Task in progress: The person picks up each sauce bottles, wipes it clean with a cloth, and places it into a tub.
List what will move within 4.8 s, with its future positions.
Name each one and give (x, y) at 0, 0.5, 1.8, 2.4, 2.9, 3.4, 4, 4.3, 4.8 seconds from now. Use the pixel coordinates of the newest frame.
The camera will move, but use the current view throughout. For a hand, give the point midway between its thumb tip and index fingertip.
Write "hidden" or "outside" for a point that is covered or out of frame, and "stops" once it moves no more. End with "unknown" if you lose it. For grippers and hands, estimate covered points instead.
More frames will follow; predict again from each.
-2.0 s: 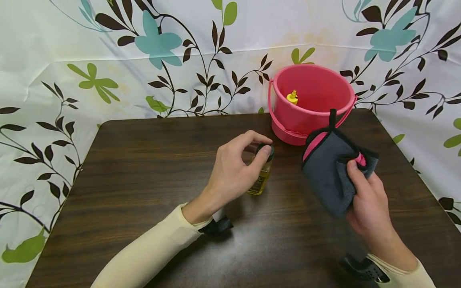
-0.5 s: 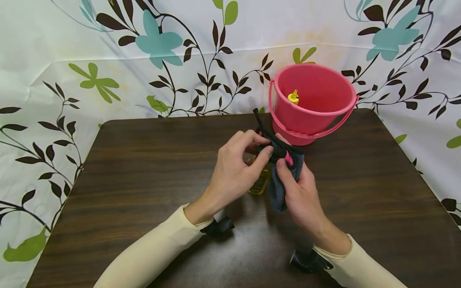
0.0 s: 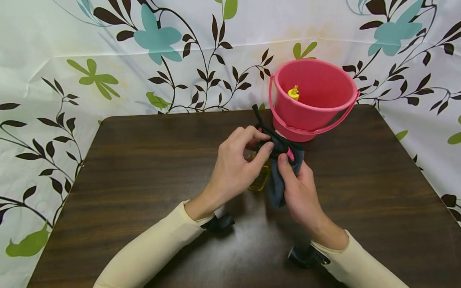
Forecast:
gray and pink cloth: (281, 162) (280, 161) (273, 176) (271, 181) (271, 180) (272, 174) (275, 165) (279, 160) (283, 151)
right hand: (268, 153) (268, 153) (265, 161) (261, 166) (260, 161) (265, 155) (271, 143) (273, 141) (282, 133)

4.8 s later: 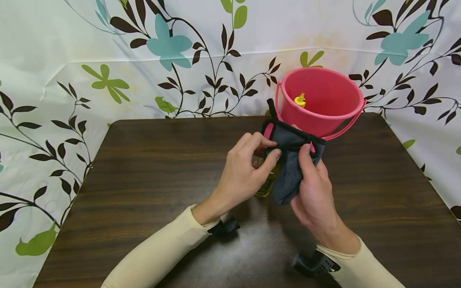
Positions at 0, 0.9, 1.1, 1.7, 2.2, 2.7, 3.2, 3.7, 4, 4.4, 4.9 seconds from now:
gray and pink cloth: (291, 157) (299, 158) (295, 158) (282, 160) (282, 163) (282, 164) (283, 165) (277, 182) (277, 185) (279, 182) (283, 172)
right hand: (289, 139) (302, 141) (294, 145) (277, 150) (276, 155) (277, 154) (278, 156) (270, 166) (268, 169) (270, 164) (277, 155)

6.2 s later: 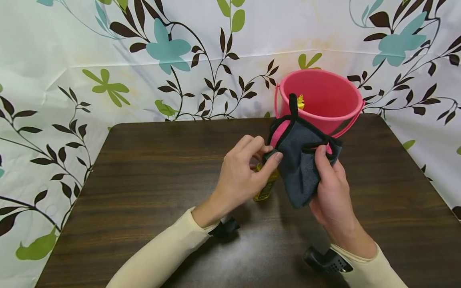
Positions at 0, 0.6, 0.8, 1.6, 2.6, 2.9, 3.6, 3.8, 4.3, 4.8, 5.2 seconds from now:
gray and pink cloth: (300, 156) (296, 158) (289, 162) (281, 168) (278, 188) (279, 188) (286, 167) (291, 158) (306, 145) (303, 151) (298, 153)
right hand: (302, 144) (297, 146) (288, 150) (277, 159) (270, 171) (272, 166) (284, 148) (291, 142) (315, 130) (310, 135) (303, 137)

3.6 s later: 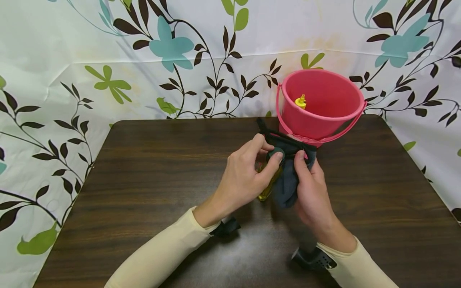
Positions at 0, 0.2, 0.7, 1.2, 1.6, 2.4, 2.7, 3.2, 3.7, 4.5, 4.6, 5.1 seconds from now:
gray and pink cloth: (288, 166) (292, 157) (309, 144) (305, 150) (300, 153) (285, 157) (284, 162) (284, 165) (279, 189) (282, 178) (284, 173) (293, 155)
right hand: (286, 148) (293, 141) (318, 129) (313, 134) (306, 136) (280, 147) (279, 150) (279, 159) (273, 168) (276, 153) (279, 153) (294, 139)

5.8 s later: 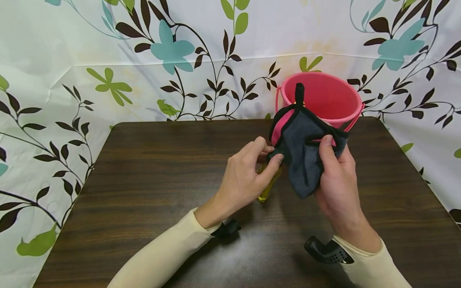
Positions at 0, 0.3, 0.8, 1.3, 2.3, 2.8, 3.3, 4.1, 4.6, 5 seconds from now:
gray and pink cloth: (304, 146) (303, 149) (299, 156) (288, 168) (280, 172) (279, 180) (277, 191) (288, 172) (299, 155) (305, 152)
right hand: (312, 130) (310, 135) (302, 137) (286, 154) (279, 151) (276, 161) (270, 165) (286, 150) (308, 131) (315, 130)

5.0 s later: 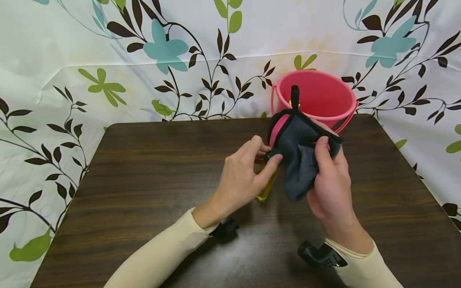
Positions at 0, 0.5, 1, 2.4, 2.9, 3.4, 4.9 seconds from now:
gray and pink cloth: (300, 150) (292, 162) (285, 166) (275, 181) (273, 194) (274, 194) (298, 154)
right hand: (310, 129) (295, 139) (282, 143) (275, 158) (269, 164) (270, 161) (306, 133)

